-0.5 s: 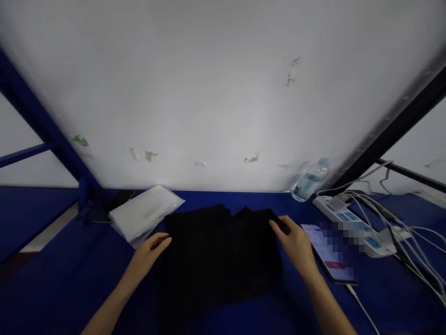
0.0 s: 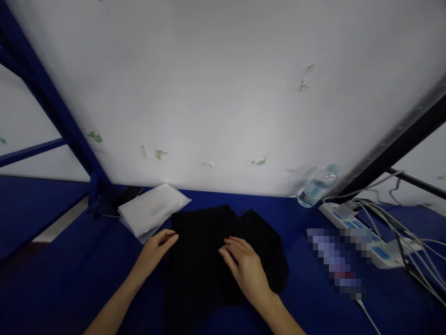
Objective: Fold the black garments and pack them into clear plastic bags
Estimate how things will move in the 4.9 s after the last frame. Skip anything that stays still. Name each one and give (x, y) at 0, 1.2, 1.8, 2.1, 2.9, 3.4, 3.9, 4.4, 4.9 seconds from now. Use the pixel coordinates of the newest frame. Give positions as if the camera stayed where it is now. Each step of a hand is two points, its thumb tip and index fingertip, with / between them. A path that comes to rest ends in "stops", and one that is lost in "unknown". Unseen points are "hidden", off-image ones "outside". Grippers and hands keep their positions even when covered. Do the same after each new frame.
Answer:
black garment: (203, 253) (196, 254) (196, 251) (200, 251) (208, 265) (204, 257) (203, 246) (206, 240) (199, 232)
clear plastic zip bag: (154, 209) (154, 209) (154, 209) (156, 207) (187, 231) (192, 232) (190, 230) (192, 230) (194, 227)
left hand: (178, 234)/(179, 235) (187, 235)/(188, 237) (181, 236)/(181, 230) (168, 209)/(163, 210) (197, 244)/(196, 248) (199, 249)/(203, 249) (195, 234)/(197, 240) (201, 243)/(203, 247) (199, 247)/(203, 252)
right hand: (226, 248)/(224, 244) (184, 279)/(186, 257) (205, 245)/(208, 235) (205, 244)/(208, 237) (211, 272)/(208, 274) (207, 251)/(203, 243) (209, 252)/(202, 244) (218, 246)/(217, 240) (205, 240)/(204, 237)

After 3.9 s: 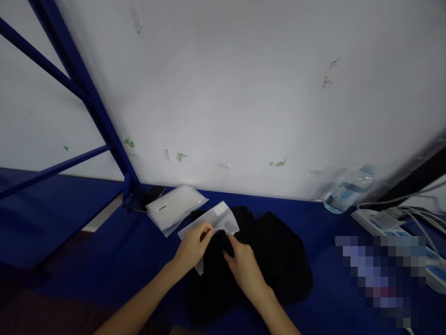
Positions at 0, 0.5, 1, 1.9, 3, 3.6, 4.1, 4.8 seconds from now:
black garment: (221, 244) (224, 238) (218, 230) (218, 228) (216, 234) (215, 235) (216, 236) (287, 207)
clear plastic zip bag: (209, 227) (211, 227) (213, 224) (217, 227) (216, 232) (215, 233) (216, 235) (287, 207)
left hand: (214, 231)/(215, 237) (219, 240)/(222, 244) (218, 243)/(221, 248) (222, 248)/(222, 253) (200, 258)/(201, 263) (192, 262)/(194, 267) (183, 246)/(189, 237) (198, 261)/(197, 230)
right hand: (227, 249)/(220, 241) (236, 244)/(235, 239) (224, 237)/(222, 235) (254, 240)/(248, 235) (249, 240)/(249, 248) (248, 241)/(249, 248) (240, 224)/(242, 223) (309, 201)/(310, 206)

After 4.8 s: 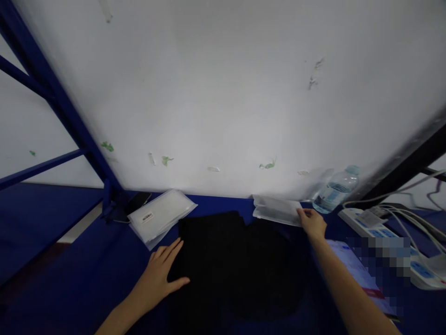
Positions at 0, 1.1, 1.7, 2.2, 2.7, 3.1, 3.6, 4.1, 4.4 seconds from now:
black garment: (233, 262) (233, 262) (233, 262) (233, 262) (228, 274) (227, 253) (233, 260) (233, 260) (217, 259)
left hand: (184, 276)/(184, 241) (178, 249)/(183, 243) (181, 250)/(187, 237) outside/(197, 309) unknown
right hand: (298, 204)/(299, 208) (261, 221)/(259, 222) (274, 228)/(268, 226) (285, 285)/(279, 273) (285, 275)/(280, 277) (272, 233)/(274, 232) (290, 242)/(289, 243) (287, 238)/(290, 245) (249, 237)/(251, 238)

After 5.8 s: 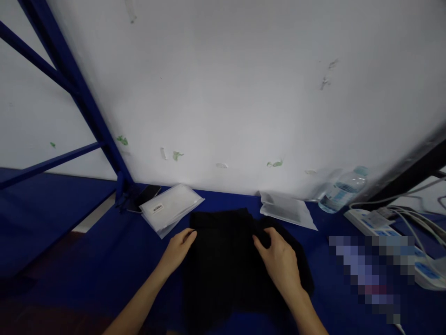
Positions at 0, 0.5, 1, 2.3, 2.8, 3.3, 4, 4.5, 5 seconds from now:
black garment: (224, 251) (214, 255) (212, 254) (224, 266) (226, 257) (227, 251) (230, 254) (222, 249) (219, 239)
clear plastic zip bag: (171, 207) (171, 207) (171, 207) (215, 232) (218, 232) (215, 234) (213, 233) (203, 234) (212, 233)
left hand: (196, 232)/(199, 236) (197, 231)/(202, 235) (202, 255)/(201, 243) (220, 252)/(221, 255) (216, 243)/(220, 249) (222, 248)/(225, 254) (218, 249)/(222, 254) (216, 246)/(220, 251) unknown
right hand: (255, 235)/(259, 234) (192, 283)/(197, 252) (220, 251)/(223, 237) (232, 279)/(229, 276) (230, 258)/(230, 264) (227, 251)/(220, 247) (229, 262)/(229, 263) (216, 257)/(219, 260) (218, 248)/(221, 257)

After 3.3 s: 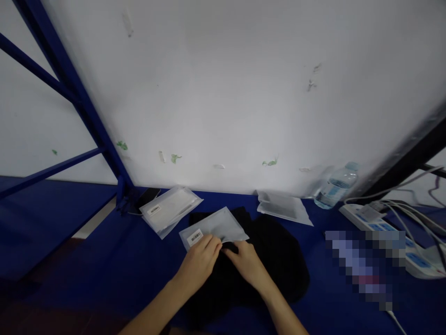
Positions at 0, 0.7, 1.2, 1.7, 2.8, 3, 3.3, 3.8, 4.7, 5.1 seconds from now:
black garment: (226, 248) (229, 251) (222, 246) (219, 236) (219, 233) (218, 232) (216, 233) stops
clear plastic zip bag: (213, 232) (212, 231) (203, 232) (212, 231) stops
right hand: (226, 248)/(219, 245) (228, 257)/(228, 259) (215, 254)/(218, 257) (217, 245)/(220, 254) (250, 244)/(243, 231) (248, 240)/(239, 230) (246, 236)/(239, 236) (247, 238)/(241, 240) (250, 244)/(242, 242) (233, 224)/(236, 229)

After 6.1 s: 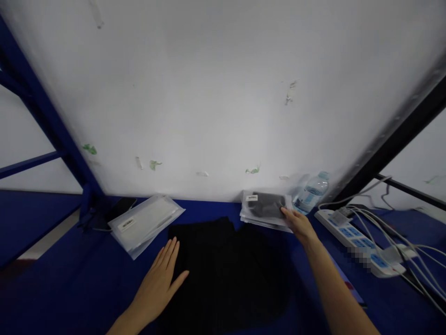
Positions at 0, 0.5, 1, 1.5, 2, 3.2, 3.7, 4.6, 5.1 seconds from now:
black garment: (268, 207) (258, 211) stops
clear plastic zip bag: (267, 207) (260, 212) stops
black garment: (224, 274) (224, 274) (224, 274) (224, 274) (224, 274) (221, 283) (220, 264) (207, 268) (197, 271)
left hand: (184, 271)/(180, 242) (183, 272)/(180, 241) (168, 238)/(171, 227) (165, 251)/(171, 247) (173, 268)/(183, 253) (157, 316)/(165, 311) (170, 252)/(170, 245) (170, 249)/(172, 248) (168, 249)/(172, 251)
right hand: (281, 205)/(281, 208) (250, 214)/(249, 201) (243, 209)/(240, 202) (234, 231)/(230, 231) (248, 229)/(247, 227) (277, 286)/(271, 282) (265, 243)/(268, 241) (248, 240)/(250, 230) (231, 251)/(239, 244)

